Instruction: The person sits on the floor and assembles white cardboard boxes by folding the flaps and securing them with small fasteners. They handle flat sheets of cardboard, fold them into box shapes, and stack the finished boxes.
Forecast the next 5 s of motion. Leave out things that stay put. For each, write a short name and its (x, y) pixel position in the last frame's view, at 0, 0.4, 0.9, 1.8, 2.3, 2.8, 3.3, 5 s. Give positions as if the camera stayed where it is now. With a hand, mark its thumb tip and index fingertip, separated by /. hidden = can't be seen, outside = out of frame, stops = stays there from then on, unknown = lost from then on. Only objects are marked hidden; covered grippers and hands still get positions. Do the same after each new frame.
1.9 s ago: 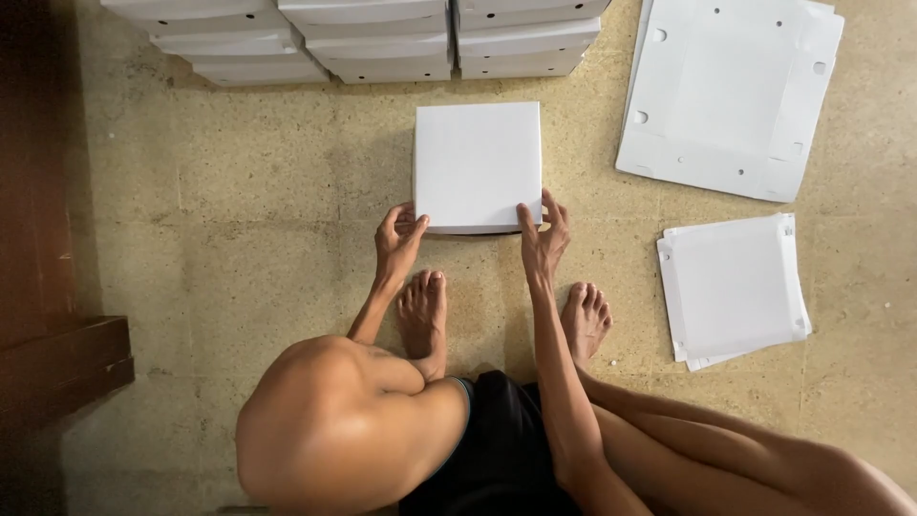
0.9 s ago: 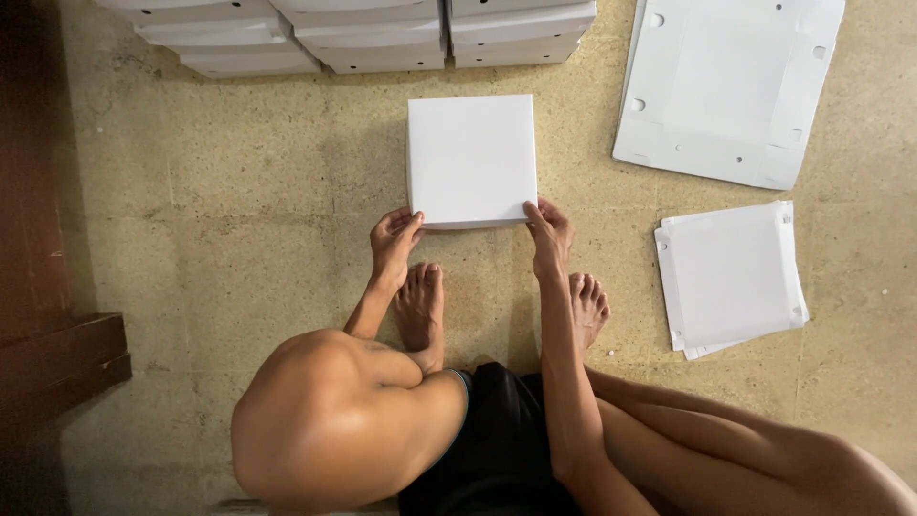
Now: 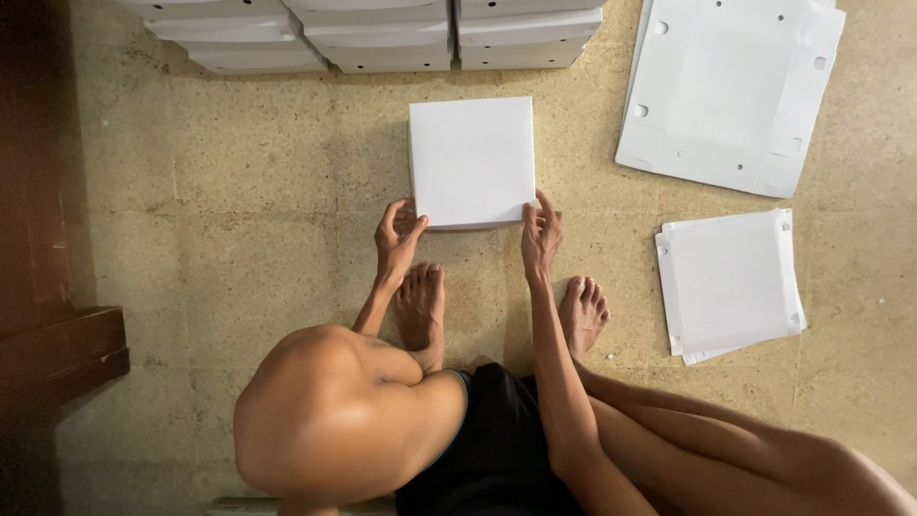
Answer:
assembled white cardboard box: (471, 162) (471, 164) (486, 188) (470, 173) (491, 185) (489, 186) (488, 193) outside
left hand: (425, 217)/(410, 202) (435, 226)/(415, 210) (415, 201)/(386, 185) (440, 208)/(405, 181) (457, 192)/(411, 151) (451, 190)/(424, 154) (444, 200)/(423, 167) outside
right hand: (530, 204)/(538, 193) (536, 198)/(542, 184) (564, 146)/(583, 133) (513, 176)/(564, 155) (519, 169)/(556, 139) (542, 173)/(568, 147) (535, 172)/(547, 146) outside

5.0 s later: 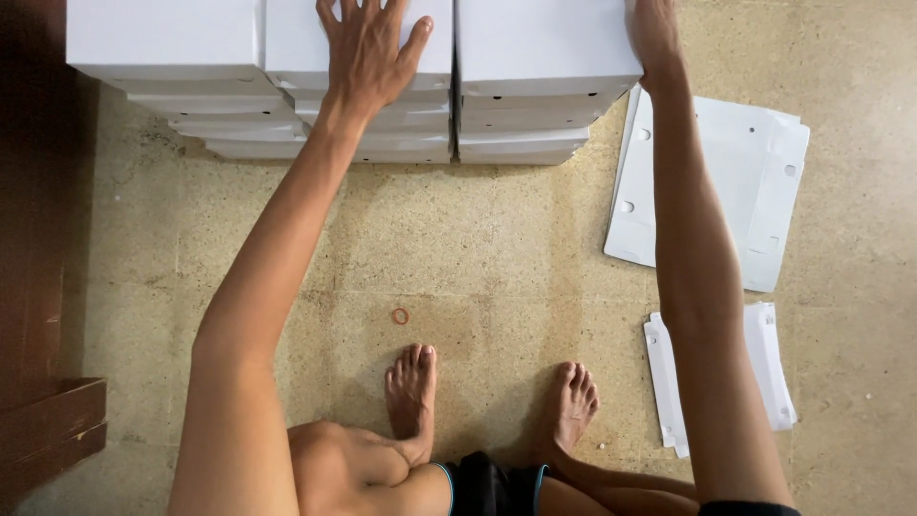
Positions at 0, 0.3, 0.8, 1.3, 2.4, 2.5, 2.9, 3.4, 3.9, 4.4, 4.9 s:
assembled white cardboard box: (547, 40) (542, 38) (550, 36) (581, 10) stops
die-cut cardboard box blank with holes: (724, 189) (724, 189) (724, 189) (724, 189) (723, 178) (718, 177) (722, 192) (730, 187) (757, 177) (734, 192) (726, 187)
left hand: (431, 18)/outside (432, 18)/outside (435, 17)/outside (486, 21)/outside (648, 270)/(682, 212) (643, 268)/(675, 216) (643, 270)/(665, 224) (663, 274)/(695, 240) (665, 249)/(719, 226) (628, 251)/(673, 238) (651, 231)/(678, 220)
right hand: outside outside outside (737, 213)/(743, 185) (768, 261)/(809, 251) (767, 262)/(808, 249) (802, 259)/(815, 250) (827, 245)/(835, 244) (868, 222)/(877, 220) (829, 259)/(838, 252) (808, 248)/(815, 246)

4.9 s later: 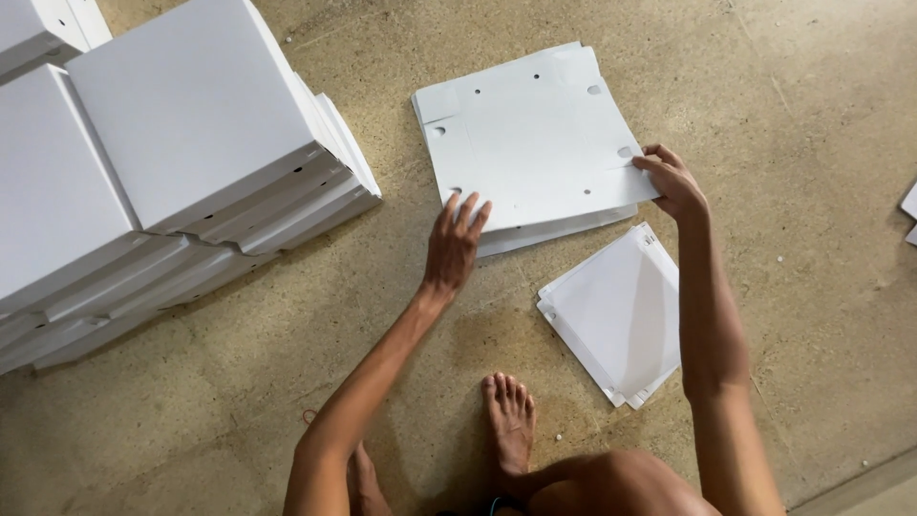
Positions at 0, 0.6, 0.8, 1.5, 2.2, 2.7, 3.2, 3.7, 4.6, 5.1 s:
die-cut cardboard box blank with holes: (533, 140) (599, 120) (644, 171) (267, 428) (328, 363) (324, 357) (330, 353) (335, 349) (314, 354) (317, 355)
left hand: (472, 224)/(488, 203) (506, 93)/(522, 89) (548, 103)/(533, 94) (109, 382)/(69, 344) (264, 396)/(231, 379) (268, 376)/(245, 363) (265, 374)/(255, 344) (266, 370)/(248, 347) (252, 354)/(239, 341) (242, 347)/(232, 337)
right hand: (632, 159)/(639, 153) (721, 138)/(712, 145) (752, 175)/(742, 154) (413, 340)/(410, 339) (413, 311)/(421, 288) (400, 316)/(407, 275) (240, 335)/(215, 326) (243, 327)/(231, 318) (253, 329)/(231, 308) (273, 338)/(264, 321)

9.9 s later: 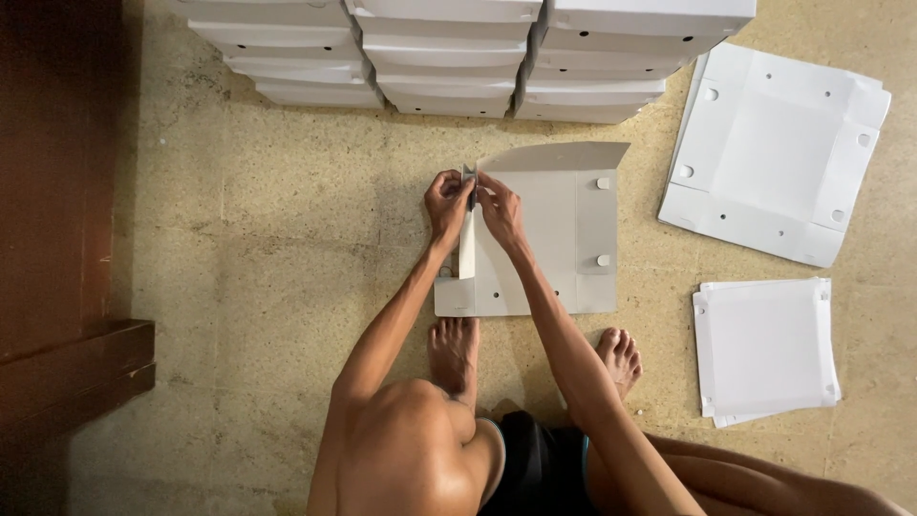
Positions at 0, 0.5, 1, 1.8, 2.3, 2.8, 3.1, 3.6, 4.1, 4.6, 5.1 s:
left hand: (476, 179)/(466, 176) (475, 180)/(462, 179) (474, 182)/(465, 181) (477, 178)/(471, 174) (473, 182)/(471, 172) (471, 185)/(470, 168) (472, 216)/(458, 188) (489, 231)/(509, 174) (606, 174)/(641, 137) (617, 186)/(617, 160) (590, 202)/(598, 165)
right hand: (481, 188)/(476, 169) (476, 181)/(475, 181) (471, 174)/(470, 178) (471, 173)/(472, 173) (473, 174)/(476, 174) (475, 181)/(480, 190) (494, 200)/(492, 197) (597, 208)/(629, 193) (600, 206)/(631, 190) (602, 206)/(629, 187) (595, 203)/(624, 188)

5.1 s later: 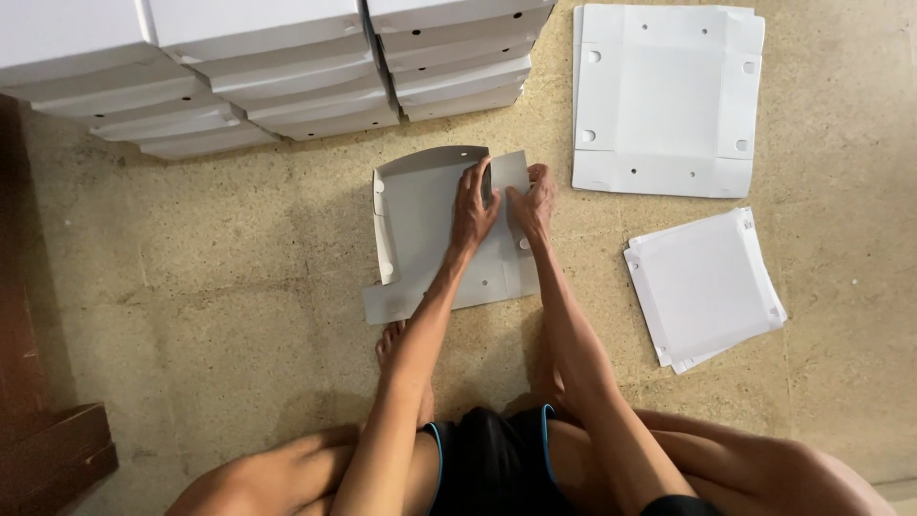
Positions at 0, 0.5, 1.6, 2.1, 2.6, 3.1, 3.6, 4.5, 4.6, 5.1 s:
right hand: (508, 189)/(530, 169) (515, 175)/(520, 172) (501, 174)/(504, 170) (492, 171)/(490, 180) (486, 172)/(486, 179) (486, 172)/(485, 177) (494, 172)/(494, 170) stops

